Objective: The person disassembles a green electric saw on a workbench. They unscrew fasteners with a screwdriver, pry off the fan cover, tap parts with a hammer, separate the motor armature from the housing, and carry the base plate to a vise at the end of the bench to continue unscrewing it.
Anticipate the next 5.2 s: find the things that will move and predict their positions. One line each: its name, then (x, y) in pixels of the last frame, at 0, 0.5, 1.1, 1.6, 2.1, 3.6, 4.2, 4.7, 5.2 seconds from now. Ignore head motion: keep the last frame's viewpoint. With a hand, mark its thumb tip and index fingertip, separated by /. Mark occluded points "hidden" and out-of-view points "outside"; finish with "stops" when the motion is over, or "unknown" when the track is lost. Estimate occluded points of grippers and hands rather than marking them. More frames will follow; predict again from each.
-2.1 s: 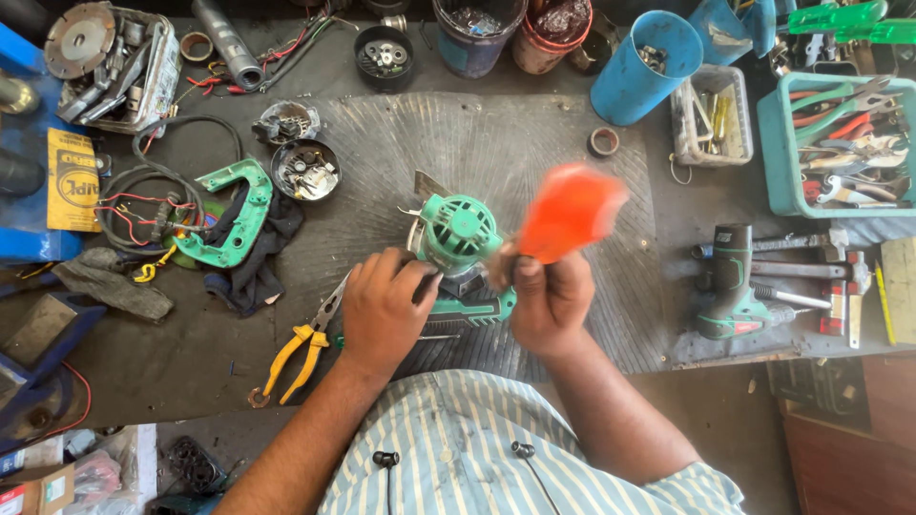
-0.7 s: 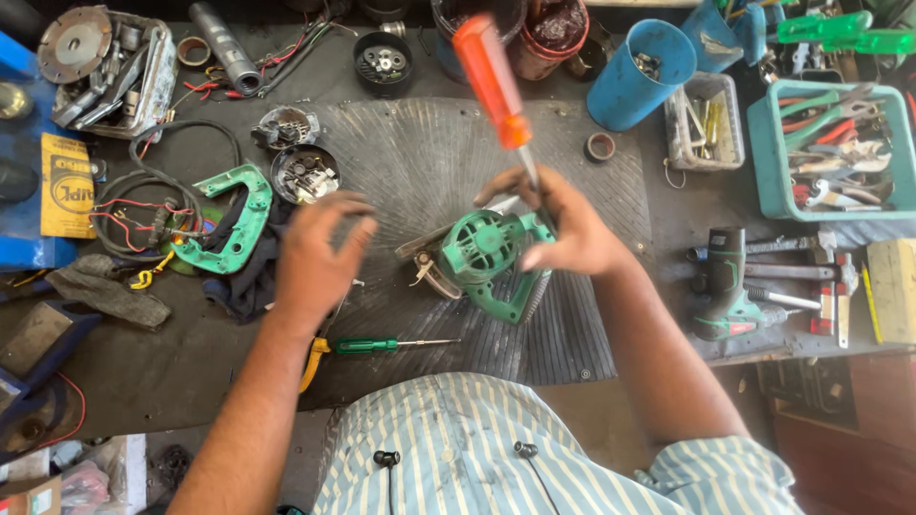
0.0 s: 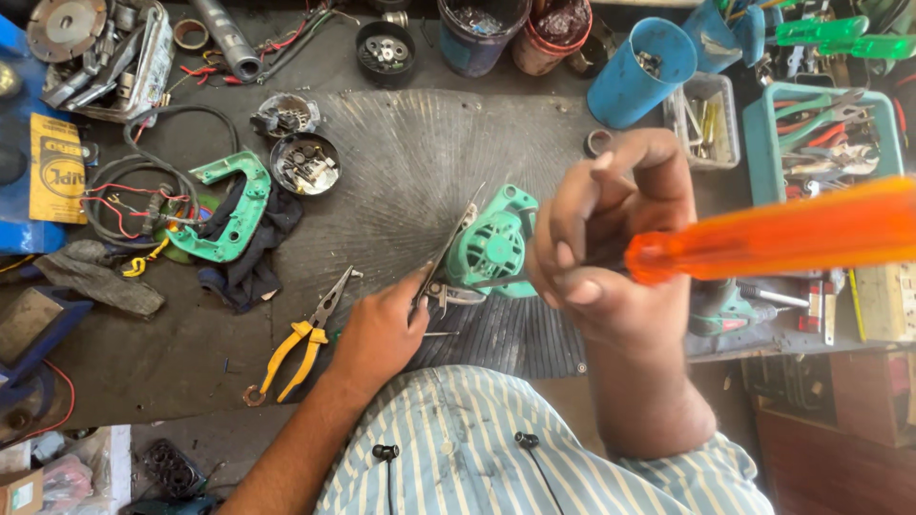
orange-handled screwdriver: (673, 255) (456, 245) (390, 309) (375, 340) (383, 329) (491, 255) (517, 243) (493, 238) (493, 228)
green motor housing: (491, 248) (459, 284) (446, 296) (429, 306) (440, 284) hidden hidden hidden hidden
green saw handle half: (521, 257) (526, 249) (497, 248) hidden hidden (553, 230) (551, 200) stops
metal saw base plate with armature: (447, 265) (438, 302) (414, 318) (399, 323) (411, 293) (483, 317) (491, 221) (473, 269) (470, 273)
left hand: (426, 301)/(430, 264) (435, 295)/(423, 275) (412, 309)/(403, 290) (396, 319)/(391, 300) (387, 335)/(390, 268) (546, 261)/(505, 218) (516, 267)/(506, 225) (490, 257)/(487, 237) (494, 253)/(486, 228)
right hand: (582, 283)/(609, 184) (453, 276)/(427, 257) (403, 346)/(378, 293) (396, 364)/(370, 317) (412, 306)/(404, 280) (463, 280)/(484, 241) (479, 268)/(497, 239) (472, 267)/(477, 242) (472, 260)/(476, 239)

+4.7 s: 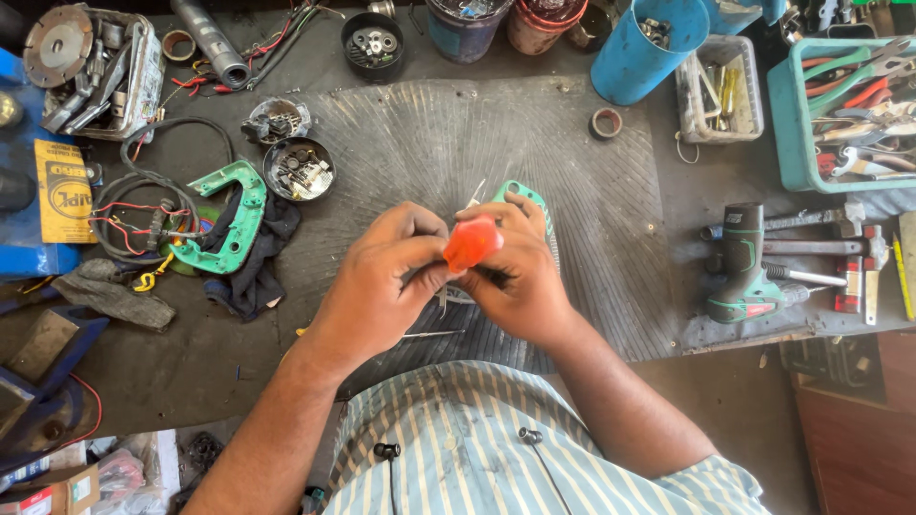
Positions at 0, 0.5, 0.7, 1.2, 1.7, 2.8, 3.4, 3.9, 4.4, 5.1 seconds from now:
orange-handled screwdriver: (465, 250) (465, 240) (459, 247) (462, 244) (454, 245) (407, 258) (492, 229) (621, 126) (591, 176) (591, 181)
green saw handle half: (535, 212) (533, 210) (532, 210) (532, 211) (535, 215) (533, 214) (534, 232) (535, 247) stops
metal saw base plate with armature: (455, 279) (452, 283) (445, 281) (446, 283) (453, 273) (461, 233) (449, 261) stops
left hand: (460, 273)/(455, 252) (460, 271)/(451, 243) (455, 266)/(443, 254) (462, 266)/(454, 238) (468, 277)/(446, 246) (477, 279)/(458, 238) (436, 292)/(428, 265) (430, 286)/(432, 273) (435, 284)/(435, 275) (317, 196)/(309, 175)
right hand: (449, 280)/(450, 255) (448, 273)/(449, 251) (440, 275)/(445, 251) (443, 275)/(448, 253) (440, 281)/(449, 247) (442, 278)/(454, 258) (459, 272)/(465, 252) (630, 196)/(633, 181) (608, 231)/(615, 205) (528, 278)/(569, 195)

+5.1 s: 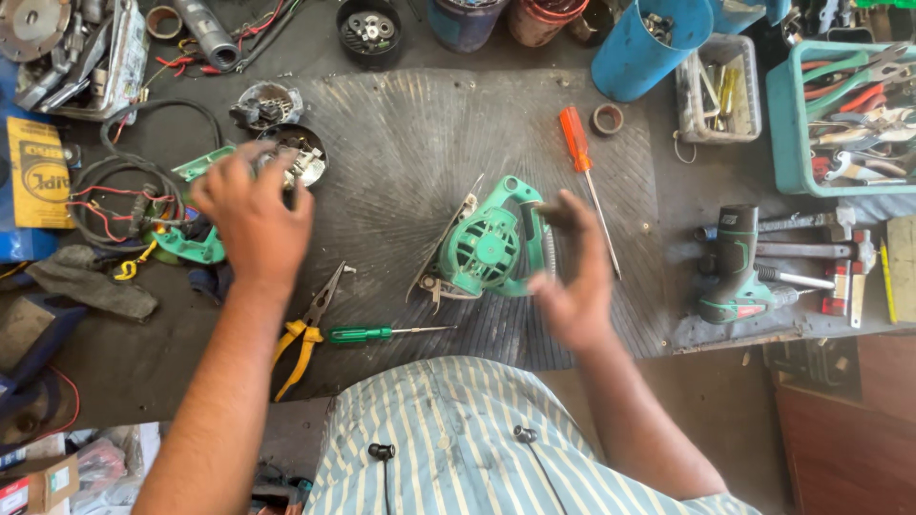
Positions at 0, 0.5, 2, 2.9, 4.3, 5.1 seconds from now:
green motor housing: (485, 249) (477, 244) (475, 268) (481, 241) stops
green saw handle half: (532, 240) (527, 215) (527, 268) (482, 304) (395, 275) (252, 259)
metal saw base plate with armature: (442, 262) (439, 255) (445, 259) (511, 222) (497, 272) (437, 270)
left hand: (308, 188)/(301, 167) (433, 238)/(447, 209) (405, 284)/(425, 244) (441, 220)/(433, 198) (407, 234)/(407, 229) (179, 230)/(199, 217)
right hand: (526, 280)/(569, 196) (443, 280)/(505, 206) (551, 274)/(564, 233) (812, 271)/(827, 271) (808, 263)/(846, 303) (475, 297)/(524, 224)

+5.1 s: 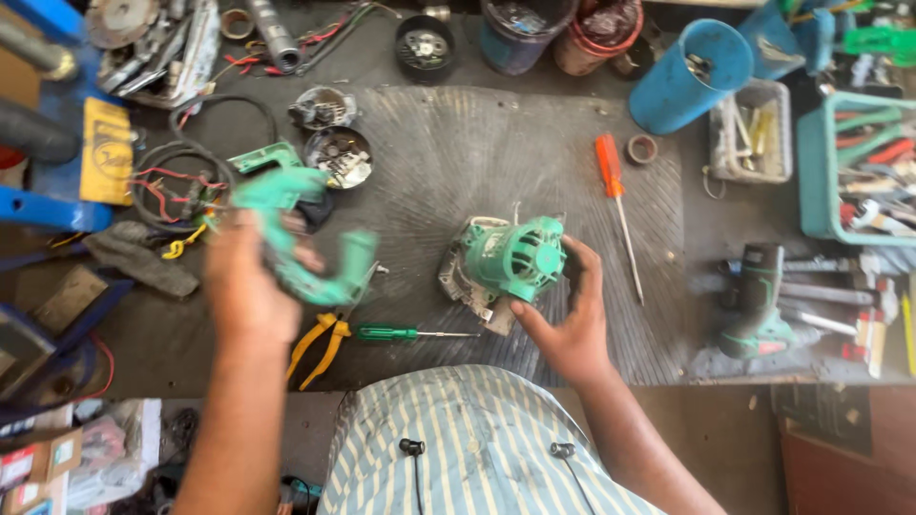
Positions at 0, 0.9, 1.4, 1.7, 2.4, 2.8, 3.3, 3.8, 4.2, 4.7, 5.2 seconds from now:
green motor housing: (518, 256) (482, 293) (535, 294) (549, 280) (552, 265) (542, 261) (548, 261) (553, 285) (545, 292) (539, 292) (535, 283)
green saw handle half: (293, 250) (219, 222) stops
metal saw base plate with armature: (475, 276) (470, 325) (528, 319) (574, 290) (583, 261) (567, 263) (571, 265) (577, 288) (569, 279) (567, 267) (560, 264)
red-headed hammer with dark handle: (830, 295) (830, 295) (830, 295) (830, 295) (829, 302) (907, 325) (638, 345) (634, 383) (660, 320) (623, 265) (602, 363)
left hand: (254, 214)/(270, 204) (492, 343)/(509, 248) (559, 332)/(543, 253) (575, 327)/(537, 232) (578, 309)/(547, 217) (569, 312)/(536, 203) (576, 325)/(549, 216) (576, 362)/(565, 239) (570, 353)/(555, 245) (570, 354)/(551, 246) (565, 351)/(544, 240)
right hand: (513, 304)/(566, 240) (478, 347)/(490, 314) (521, 356)/(551, 301) (664, 334)/(681, 306) (843, 273)/outside outside (680, 362)/(689, 335) (647, 389)/(656, 355) (677, 340)/(693, 313) (642, 300)/(656, 273) (609, 376)/(622, 346)

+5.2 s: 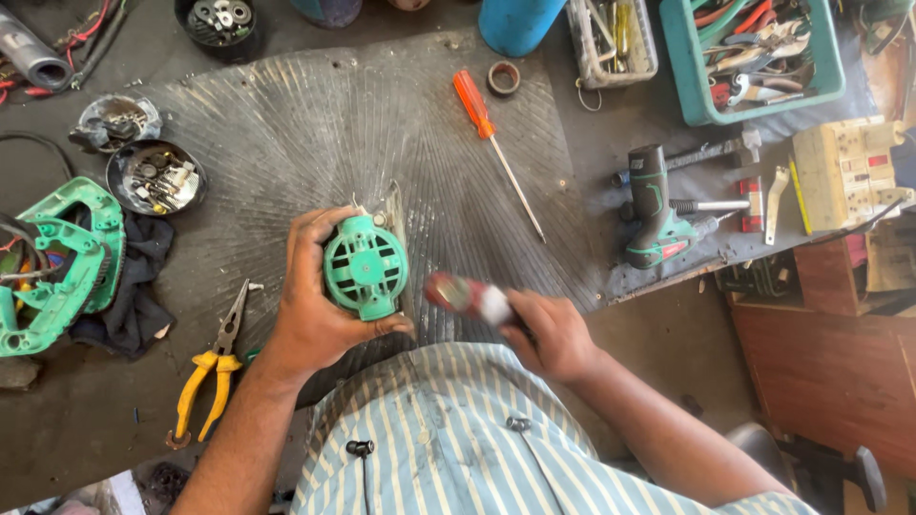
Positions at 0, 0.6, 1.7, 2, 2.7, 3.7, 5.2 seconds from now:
green motor housing: (365, 266) (394, 281) (381, 303) (358, 273) (363, 268) (345, 265) (501, 325)
metal saw base plate with armature: (392, 236) (406, 237) (395, 246) (390, 259) (405, 267) (367, 238) (377, 258)
red-headed hammer with dark handle: (501, 315) (519, 357) (486, 288) (604, 305) (495, 234) (483, 238) (483, 238)
left hand: (413, 333)/(355, 217) (439, 351)/(393, 230) (423, 367)/(366, 247) (416, 330)/(334, 222) (423, 321)/(339, 218) (370, 296)/(331, 218) (373, 318)/(335, 275)
right hand: (496, 332)/(500, 298) (519, 358)/(511, 324) (504, 310)/(510, 281) (569, 327)/(582, 285) (486, 257)/(495, 218) (336, 318)/(328, 199) (515, 297)/(448, 314)

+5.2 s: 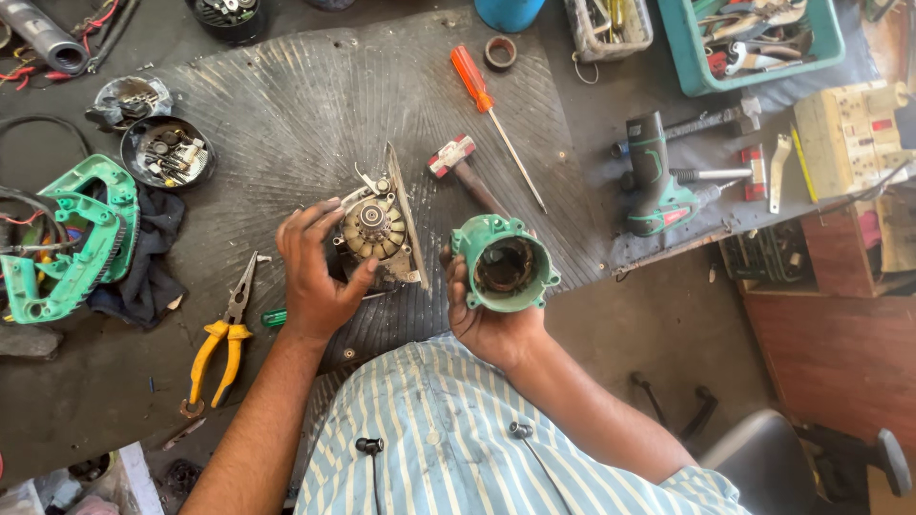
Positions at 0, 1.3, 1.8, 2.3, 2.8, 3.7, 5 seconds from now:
green motor housing: (504, 265) (168, 455) (158, 466) (156, 432) (71, 321) (167, 121) (167, 121)
left hand: (378, 257)/(340, 215) (257, 465)/(201, 374) (249, 472)/(192, 392) (256, 448)/(176, 367) (236, 319)/(142, 264) (320, 257)/(241, 217) (405, 251)/(338, 170)
right hand: (517, 238)/(451, 252) (328, 358)/(244, 380) (318, 366)/(238, 382) (313, 352)/(267, 372) (348, 307)/(394, 261) (384, 241)/(397, 148) (381, 202)/(379, 167)

